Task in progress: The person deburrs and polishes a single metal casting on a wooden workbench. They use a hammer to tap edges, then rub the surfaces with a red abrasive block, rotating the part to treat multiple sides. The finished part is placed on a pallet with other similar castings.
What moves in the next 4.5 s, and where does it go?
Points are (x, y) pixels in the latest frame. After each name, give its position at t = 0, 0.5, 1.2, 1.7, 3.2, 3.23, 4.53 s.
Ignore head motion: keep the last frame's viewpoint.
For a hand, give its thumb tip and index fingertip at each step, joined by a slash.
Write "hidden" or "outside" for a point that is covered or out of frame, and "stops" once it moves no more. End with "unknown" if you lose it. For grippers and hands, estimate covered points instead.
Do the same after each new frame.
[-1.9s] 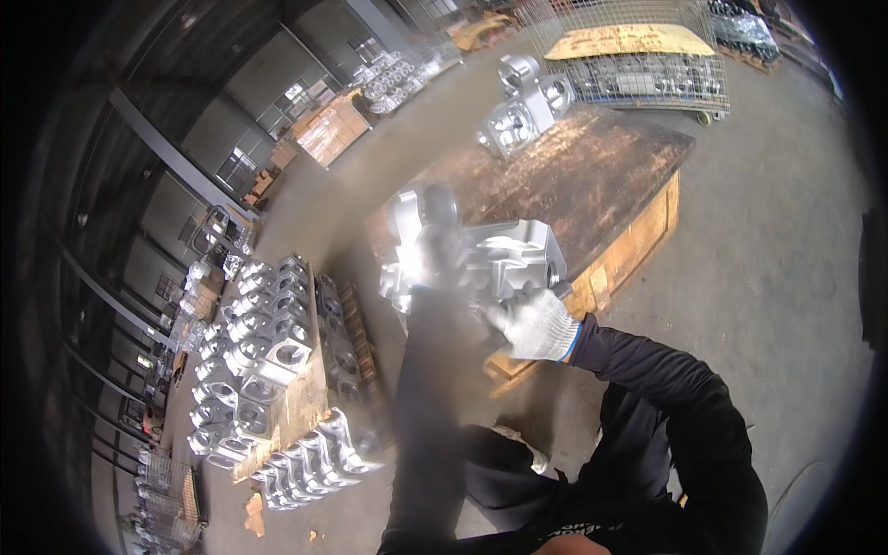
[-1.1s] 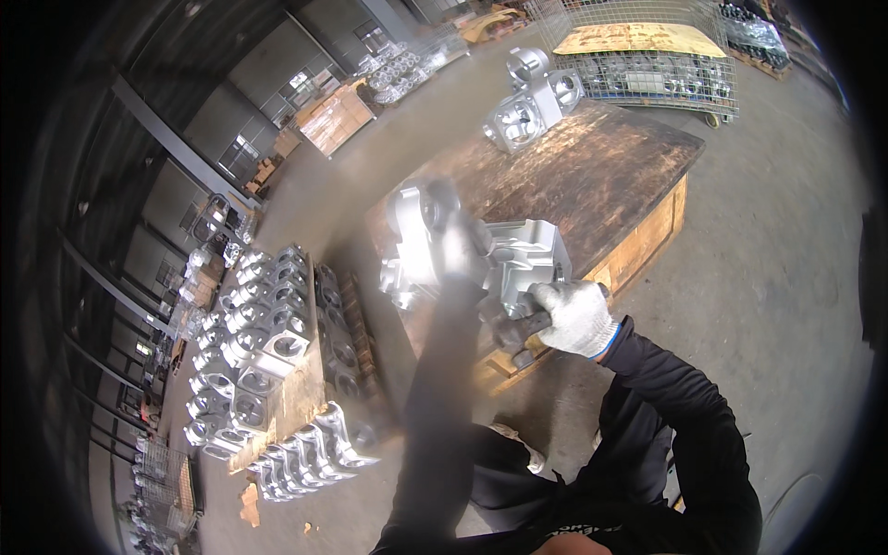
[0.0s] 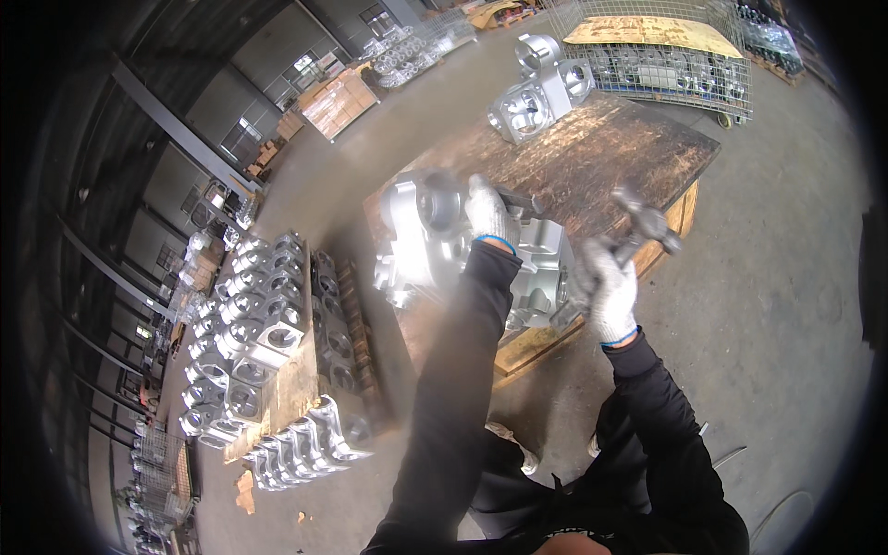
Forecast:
ball-peen hammer: (631, 243) (649, 271) (641, 264) (735, 350) hidden hidden (667, 451)
long flat metal file: (516, 200) (513, 210) (543, 229) (700, 331) hidden hidden (674, 414)
left hand: (478, 174)/(494, 183) (479, 185)/(498, 196) (561, 221)/(574, 236) (584, 246)/(561, 223) (436, 235)/(376, 220) (439, 241)/(374, 228) (501, 442)/(499, 431)
right hand: (587, 248)/(590, 262) (609, 259)/(613, 284) (625, 262)/(604, 256) (711, 353)/(715, 349) (568, 236)/(570, 223) (551, 231)/(556, 219) (632, 486)/(638, 484)

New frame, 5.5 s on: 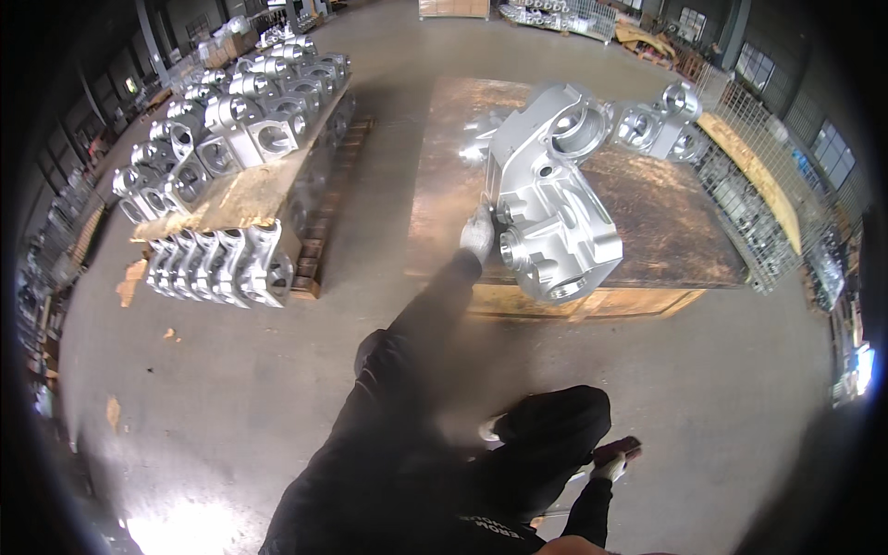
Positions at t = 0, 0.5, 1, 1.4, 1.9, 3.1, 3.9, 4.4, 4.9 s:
silver metal casting: (548, 187) (548, 187) (548, 187) (548, 187) (539, 185) (538, 181) (551, 205) (547, 207) (525, 205)
red abrasive block: (616, 451) (593, 332) (516, 350) (603, 326) (557, 298) (560, 292) (567, 207) (568, 152) (547, 156)
left hand: (487, 200)/(499, 206) (495, 305)/(493, 287) (498, 346)/(507, 335) (503, 278)/(499, 270) (617, 242)/(611, 231) (616, 237)/(603, 236) (586, 96)/(579, 89) (581, 84)/(584, 96) (571, 87)/(572, 96)
right hand: (621, 449)/(631, 447) (590, 345)/(606, 323) (493, 377)/(511, 350) (605, 349)/(619, 326) (563, 322)/(564, 294) (581, 319)/(570, 296) (586, 165)/(580, 147) (565, 176)/(565, 155) (562, 152)/(558, 141)

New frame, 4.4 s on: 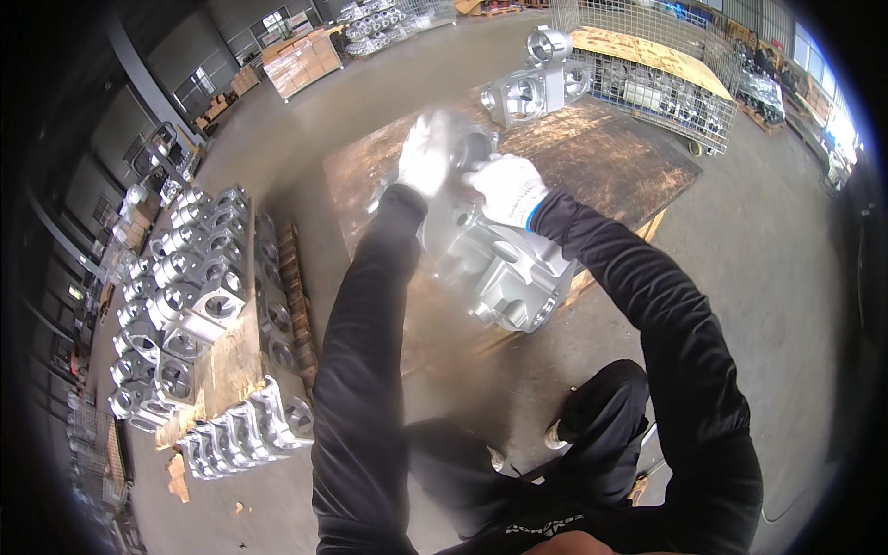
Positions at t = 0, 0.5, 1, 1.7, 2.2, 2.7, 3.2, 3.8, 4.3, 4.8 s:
silver metal casting: (483, 239) (465, 246) (473, 233) (478, 237) (474, 232) (463, 261) (459, 244) (466, 241) (456, 252) (457, 234)
red abrasive block: (472, 173) (458, 194) (484, 158) (498, 193) (585, 234) (515, 334) (433, 307) (413, 334) (430, 324) (432, 327)
left hand: (441, 114)/(453, 118) (435, 120)/(442, 122) (435, 121)/(427, 113) (449, 131)/(446, 121) (449, 130)/(444, 113) (479, 148)/(465, 132) (377, 217)/(370, 194) (381, 285)/(377, 269) (366, 338)/(348, 324) (435, 330)/(431, 317)
right hand: (481, 205)/(469, 184) (463, 192)/(454, 181) (476, 156)/(478, 165) (505, 190)/(503, 191) (592, 249)/(579, 223) (518, 357)/(512, 330) (453, 327)/(448, 311) (427, 357)/(413, 340) (430, 325)/(423, 302) (557, 158)/(559, 147)

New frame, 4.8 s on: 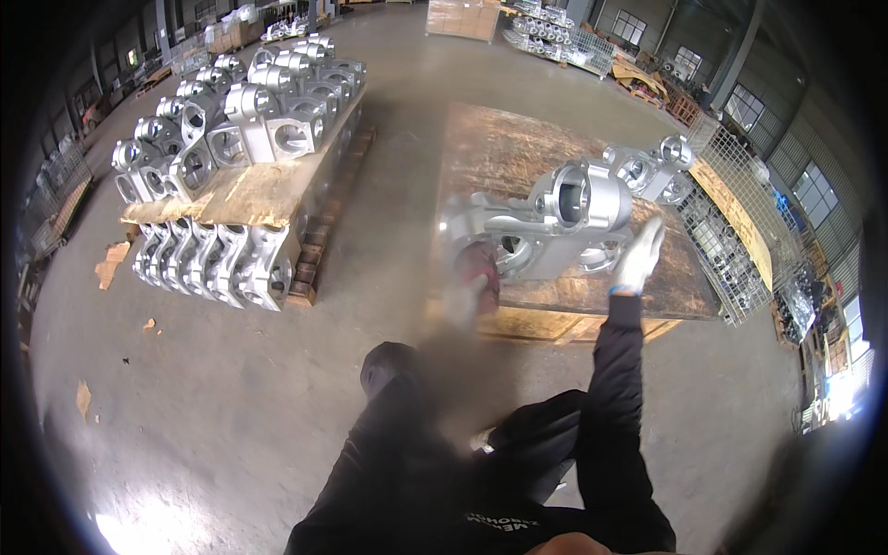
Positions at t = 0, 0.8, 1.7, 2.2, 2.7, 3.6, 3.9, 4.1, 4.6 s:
silver metal casting: (548, 222) (555, 237) (549, 234) (552, 236) (554, 220) (564, 260) (568, 259) (566, 253) (571, 250)
red abrasive block: (479, 275) (504, 263) (490, 265) (556, 315) (615, 284) (585, 294) (564, 289) (571, 288) (563, 285)
left hand: (482, 278)/(480, 268) (491, 281)/(494, 276) (483, 286)/(478, 277) (559, 331)/(529, 315) (653, 259)/(653, 245) (613, 243)/(599, 236) (610, 243)/(600, 238) (612, 243)/(600, 236) (612, 250)/(610, 241)
right hand: (658, 220)/(655, 217) (647, 214)/(645, 207) (626, 222)/(633, 216) (558, 329)/(544, 322) (601, 301)/(600, 283) (588, 286)/(590, 280) (559, 302)/(561, 284) (572, 286)/(569, 284) (560, 294)/(566, 281)

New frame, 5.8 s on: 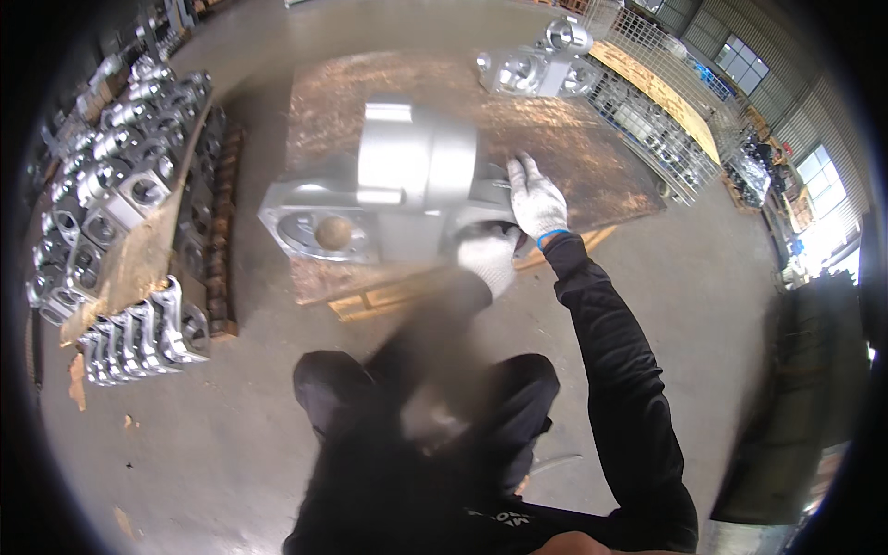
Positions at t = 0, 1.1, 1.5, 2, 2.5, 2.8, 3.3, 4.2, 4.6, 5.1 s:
silver metal casting: (405, 194) (407, 191) (409, 190) (419, 196) (398, 184) (381, 192) (378, 195) (378, 187) (382, 193) (393, 179)
red abrasive block: hidden hidden (503, 273) (552, 241) (497, 282) (460, 296) (449, 305) (456, 292) (512, 269) (343, 177)
left hand: (506, 250)/(506, 242) (496, 253)/(495, 244) (497, 279)/(498, 259) (409, 186)/(365, 144) (333, 82)/(321, 58) (351, 75)/(327, 56) (336, 74)/(329, 62) (336, 72)/(331, 61) (346, 74)/(338, 62) (346, 76)/(338, 63)
right hand: (512, 164)/(525, 155) (521, 172)/(525, 162) (521, 294)/(494, 289) (548, 250)/(557, 233) (496, 293)/(498, 268) (477, 319)/(461, 299) (450, 326)/(441, 302) (463, 310)/(452, 293) (505, 295)/(508, 259) (344, 196)/(342, 169)

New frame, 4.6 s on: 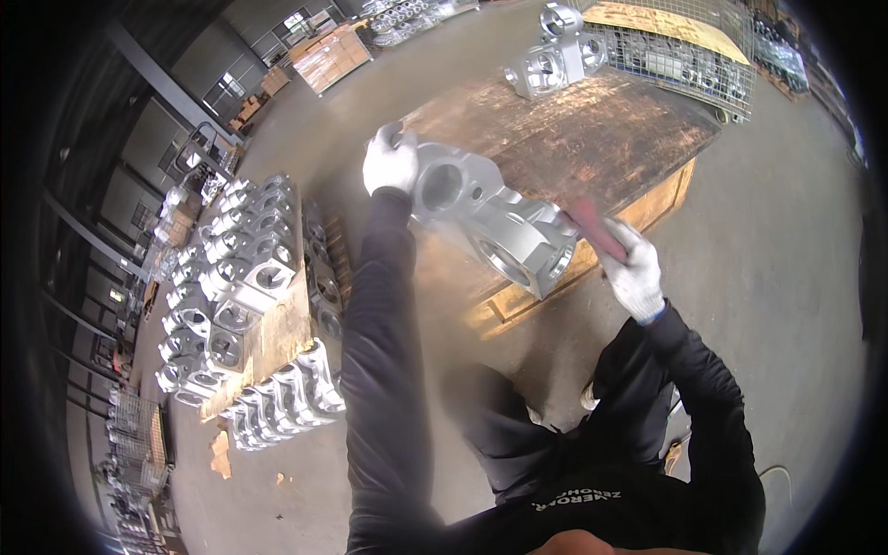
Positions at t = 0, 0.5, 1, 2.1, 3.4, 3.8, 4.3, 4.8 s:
silver metal casting: (479, 215) (484, 201) (477, 229) (454, 234) (447, 242) (439, 247) (467, 235) (488, 222)
red abrasive block: (594, 230) (440, 206) (438, 191) (534, 236) (549, 213) (476, 162) (498, 177) (662, 232)
left hand: (409, 133)/(398, 127) (409, 135)/(398, 127) (405, 136)/(395, 128) (394, 148)/(392, 138) (381, 152)/(384, 138) (377, 155)/(371, 137) (399, 154)/(378, 133) (410, 140)/(402, 139)
right hand: (597, 254)/(588, 223) (445, 219)/(437, 201) (470, 200)/(458, 189) (548, 260)/(536, 236) (555, 223)/(550, 211) (480, 175)/(475, 165) (499, 172)/(495, 175) (661, 234)/(671, 226)

